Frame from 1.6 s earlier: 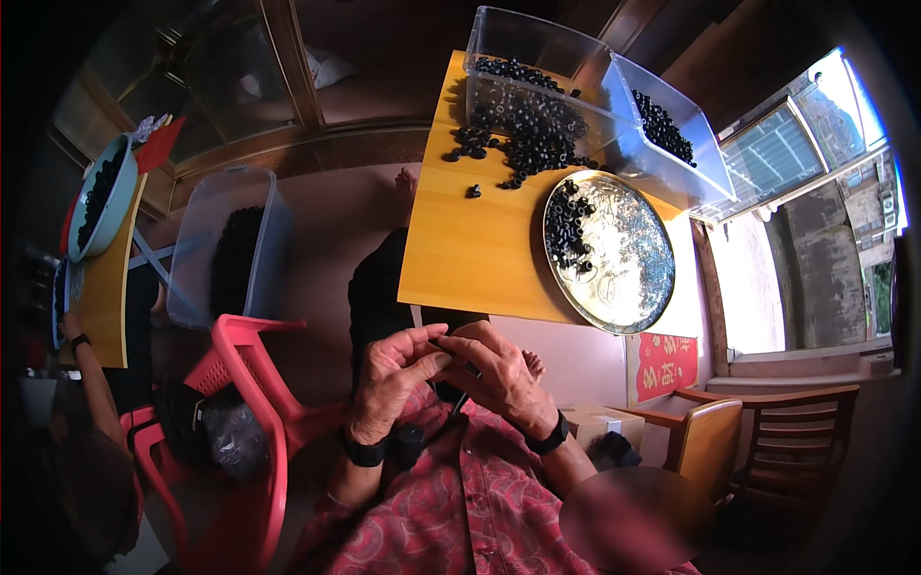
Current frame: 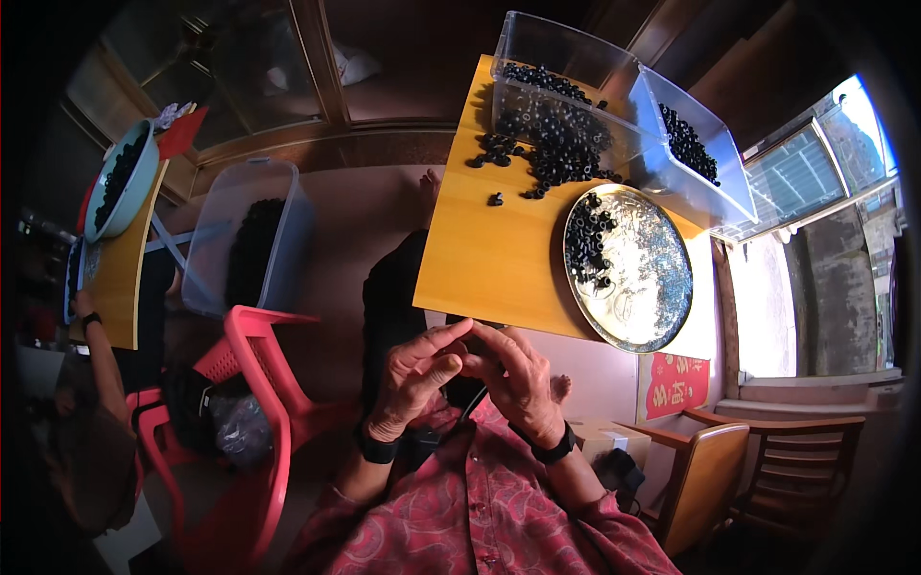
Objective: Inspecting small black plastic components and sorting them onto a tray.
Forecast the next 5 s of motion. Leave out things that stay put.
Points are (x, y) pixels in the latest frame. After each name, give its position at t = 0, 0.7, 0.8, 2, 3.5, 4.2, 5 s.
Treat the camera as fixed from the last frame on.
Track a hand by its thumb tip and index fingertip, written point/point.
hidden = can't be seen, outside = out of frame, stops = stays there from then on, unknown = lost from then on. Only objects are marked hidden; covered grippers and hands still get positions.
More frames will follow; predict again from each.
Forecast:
left hand: (466, 365)/(466, 320) (460, 347)/(468, 341) (460, 345)/(469, 340) (457, 313)/(468, 300) (474, 320)/(476, 306) (472, 328)/(473, 311) (465, 320)/(465, 309)
right hand: (470, 361)/(478, 323) (463, 369)/(461, 331) (465, 365)/(465, 329) (484, 311)/(483, 293) (484, 283)/(483, 272) (448, 278)/(436, 272) (466, 287)/(458, 278)

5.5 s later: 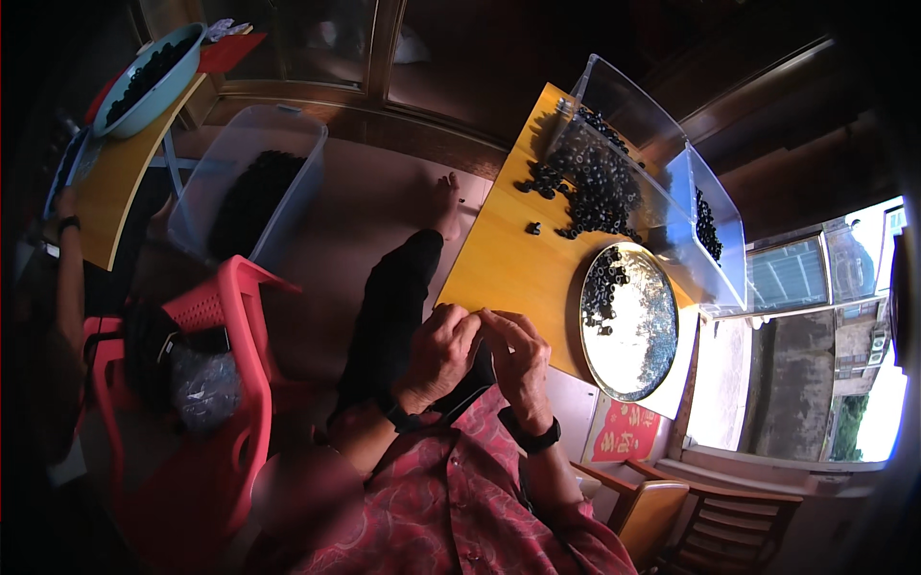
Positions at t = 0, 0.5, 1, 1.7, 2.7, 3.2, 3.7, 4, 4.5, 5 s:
small black plastic component: hidden (489, 326) (493, 335) (497, 344) (521, 321) (491, 350) (486, 371) (488, 381) (499, 393) (499, 380)
left hand: (476, 332)/(477, 322) (478, 334)/(478, 322) (483, 338)/(489, 338) (488, 341)/(489, 345) (472, 335)/(470, 343) (488, 373)/(494, 350) (490, 397)/(500, 376) (496, 409)/(507, 391) (512, 420)/(523, 405) (509, 406)/(517, 384)
right hand: (490, 330)/(488, 312) (505, 321)/(501, 313) (501, 340)/(497, 324) (508, 349)/(503, 338) (527, 332)/(537, 320) (508, 367)/(507, 347) (512, 396)/(509, 377) (516, 407)/(513, 390) (533, 417)/(528, 399) (532, 398)/(525, 381)

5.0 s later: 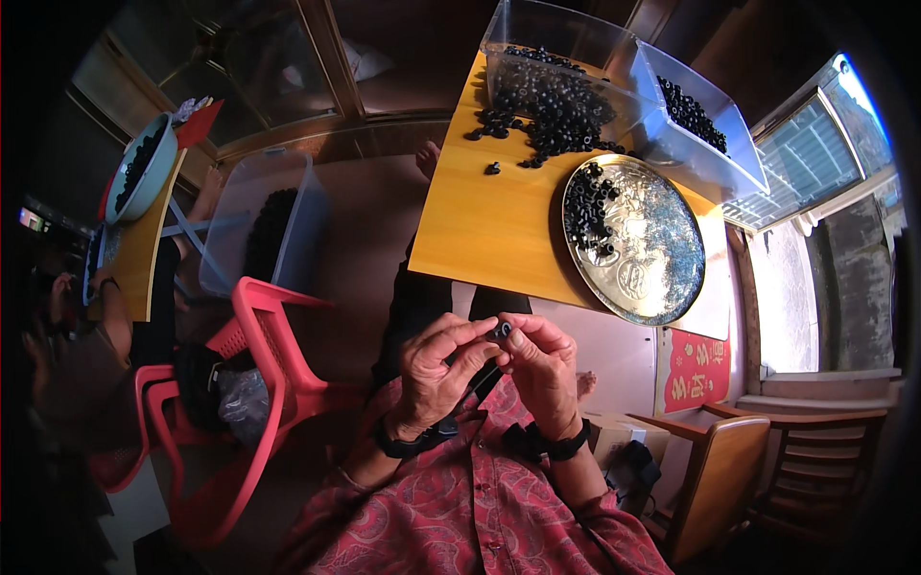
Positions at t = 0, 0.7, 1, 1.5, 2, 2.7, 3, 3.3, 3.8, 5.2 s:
small black plastic component: (502, 331) (506, 328) (504, 331) (501, 323) (538, 275) (559, 255) (609, 67) (603, 82) stops
right hand: (515, 334)/(505, 317) (500, 331)/(501, 313) (498, 334)/(504, 309) (498, 325)/(494, 307) (521, 279)/(523, 268) (545, 240)/(545, 235) (615, 55)/(600, 56) (611, 128)/(604, 121) (632, 273)/(630, 269) (593, 277)/(592, 267)

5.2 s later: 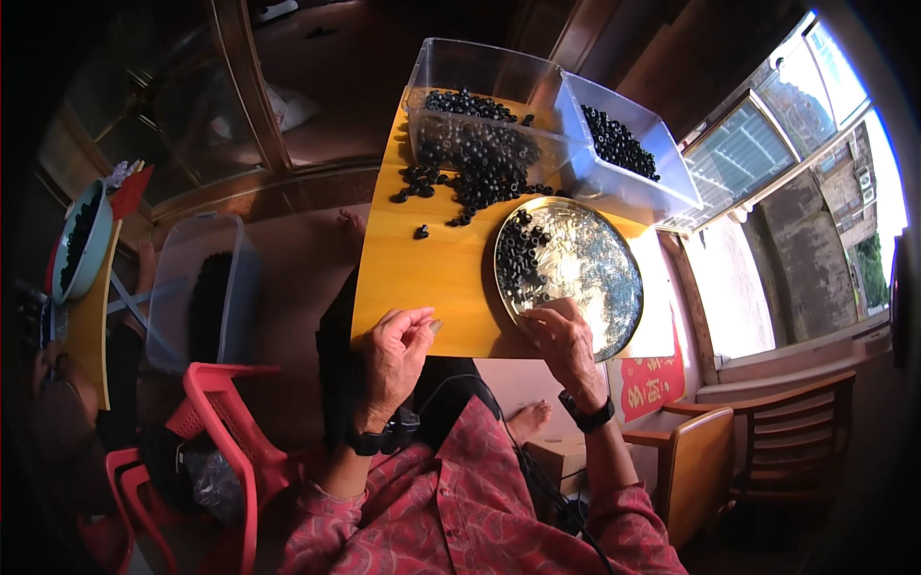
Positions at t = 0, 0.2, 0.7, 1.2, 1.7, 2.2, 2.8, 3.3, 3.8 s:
small black plastic component: hidden hidden hidden hidden (519, 322) (474, 350) (458, 351) stops
left hand: (435, 326)/(431, 316) (429, 290)/(421, 279) (481, 312)/(477, 300) (526, 318)/(534, 303) (510, 325)/(519, 311) (458, 350)/(470, 336) (447, 348)/(458, 337) stops
right hand: (532, 325)/(530, 315) (533, 327)/(532, 318) (550, 321)/(555, 297) (553, 328)/(554, 305) (547, 349)/(553, 324) (499, 363)/(508, 333) (521, 325)/(526, 310) (556, 295)/(557, 285) (553, 303)/(555, 302)

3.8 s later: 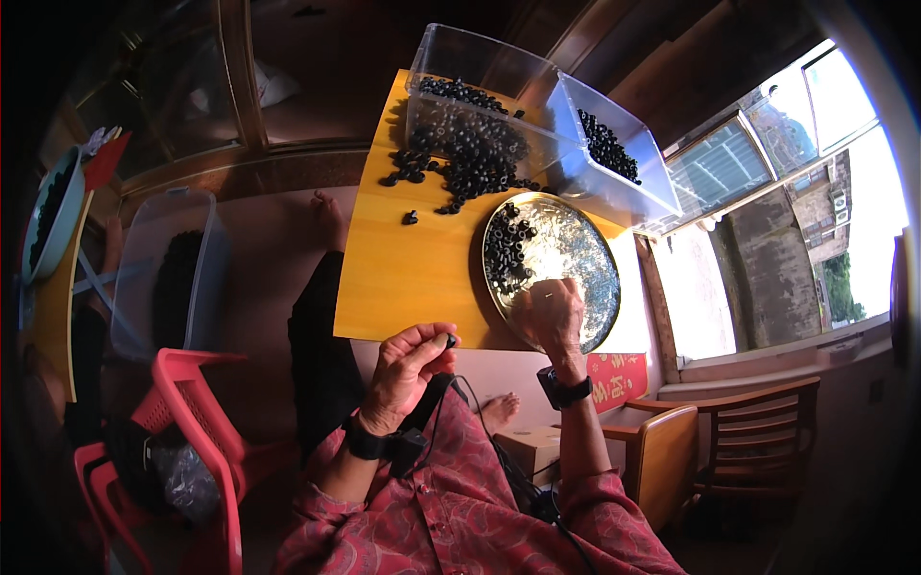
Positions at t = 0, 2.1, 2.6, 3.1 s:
small black plastic component: (450, 341) (455, 361) (452, 357) (451, 353)
right hand: (533, 296)/(535, 295) (465, 356)/(467, 360) (513, 325)/(515, 310) (509, 326)/(512, 322)

